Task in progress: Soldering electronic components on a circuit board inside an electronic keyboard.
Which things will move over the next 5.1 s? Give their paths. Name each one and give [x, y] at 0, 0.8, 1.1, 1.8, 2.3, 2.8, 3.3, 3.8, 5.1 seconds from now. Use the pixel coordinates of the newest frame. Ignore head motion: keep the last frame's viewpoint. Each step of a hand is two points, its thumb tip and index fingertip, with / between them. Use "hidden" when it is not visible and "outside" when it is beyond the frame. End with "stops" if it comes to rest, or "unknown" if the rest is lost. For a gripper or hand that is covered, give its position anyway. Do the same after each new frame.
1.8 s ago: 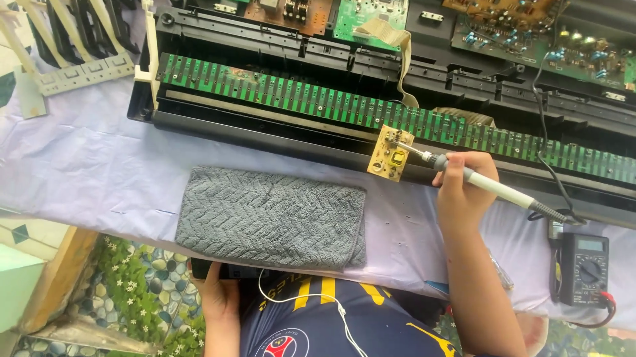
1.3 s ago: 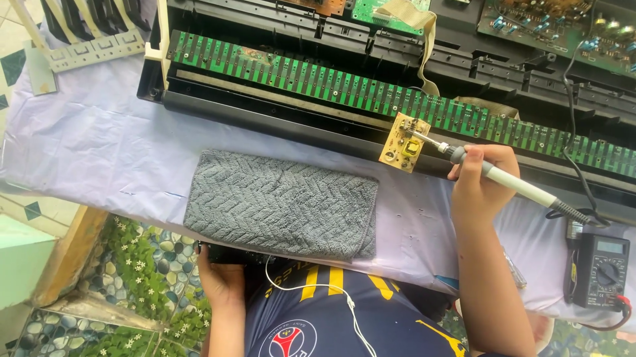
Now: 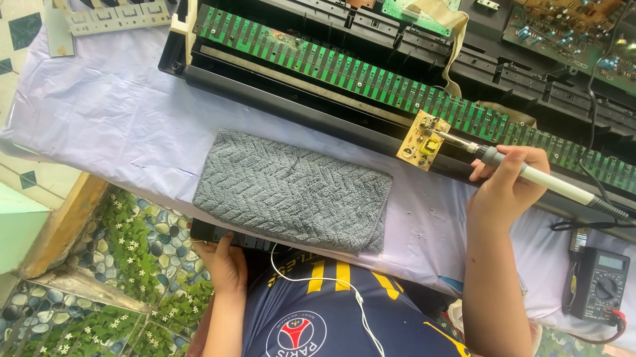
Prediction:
left hand: [233, 235]/[199, 219] [225, 237]/[206, 228] [224, 237]/[202, 230] [219, 237]/[205, 239] [222, 232]/[207, 232] [226, 238]/[207, 232] [223, 244]/[204, 241] stops

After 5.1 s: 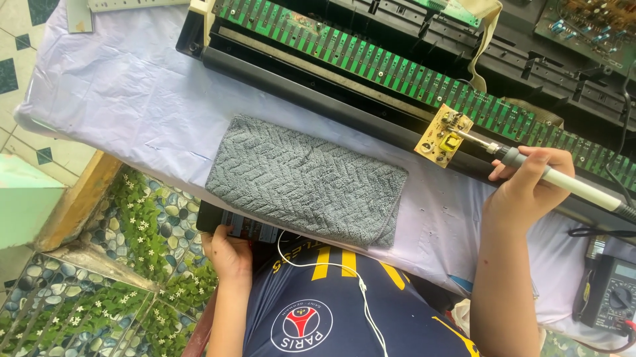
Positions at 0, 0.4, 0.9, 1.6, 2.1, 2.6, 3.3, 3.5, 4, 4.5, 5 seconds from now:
white and grey soldering iron: [547, 173] [552, 176] [550, 178] [551, 179] [555, 177] [576, 182] [548, 171] [550, 174] [546, 172] [547, 168] [550, 175]
left hand: [230, 228]/[215, 227] [239, 203]/[225, 186] [241, 191]/[231, 174] [239, 190]/[233, 176] [215, 213]/[206, 206] [225, 204]/[195, 192] [425, 157]/[460, 107] [431, 155]/[455, 118] [431, 154]/[452, 126] [437, 157]/[454, 128] [437, 151]/[458, 124]
right hand: [544, 149]/[526, 159] [542, 148]/[522, 156] [540, 147]/[513, 153] [542, 151]/[514, 153] [543, 153]/[522, 157] [568, 152]/[537, 158] [533, 143]/[510, 147] [537, 145]/[513, 148] [536, 145]/[514, 147] [538, 141]/[514, 146] [537, 146]/[512, 153]

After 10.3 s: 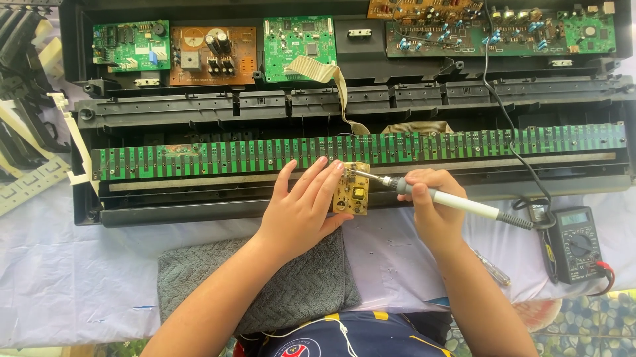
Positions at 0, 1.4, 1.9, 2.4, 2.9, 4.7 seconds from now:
white and grey soldering iron: [440, 197] [455, 194] [456, 191] [456, 191] [452, 196] [438, 187]
small yellow circuit board: [352, 188] [339, 192] [327, 189] [331, 206] [338, 204] [330, 197]
left hand: [351, 214]/[343, 168] [342, 212]/[340, 183] [328, 186]/[326, 174] [331, 203]/[331, 195] [332, 203]/[333, 196] [329, 187]/[326, 187]
right hand: [417, 184]/[408, 186] [444, 176]/[425, 183] [446, 174]/[427, 182] [447, 172]/[427, 181] [439, 181]/[422, 191] [415, 174]/[408, 183]

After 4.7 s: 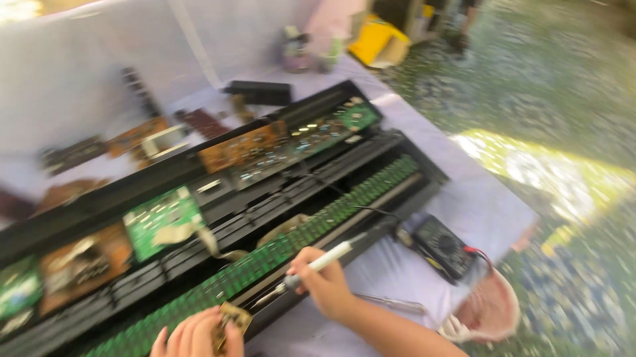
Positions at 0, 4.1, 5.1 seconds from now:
white and grey soldering iron: [318, 264] [323, 260] [265, 261]
small yellow circuit board: [231, 327] [213, 319] [212, 317]
right hand: [295, 264]/[295, 274] [302, 253]/[299, 270] [250, 265]/[243, 278]

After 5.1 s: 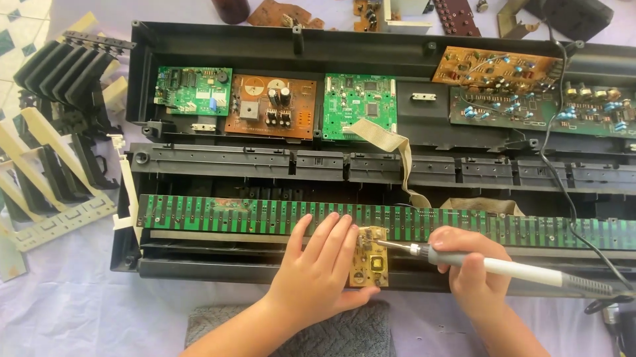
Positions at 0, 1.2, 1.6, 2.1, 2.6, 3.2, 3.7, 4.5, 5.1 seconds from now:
white and grey soldering iron: [493, 265] [484, 257] [493, 258] [494, 257] [488, 263] [480, 265] [479, 267] [482, 261] [483, 249]
right hand: [473, 257]/[437, 252] [464, 246]/[437, 246] [479, 239]/[439, 245] [473, 234]/[439, 243] [465, 239]/[436, 250] [459, 244]/[429, 251] [459, 249]/[427, 254] [463, 240]/[433, 249] [464, 231]/[435, 246]

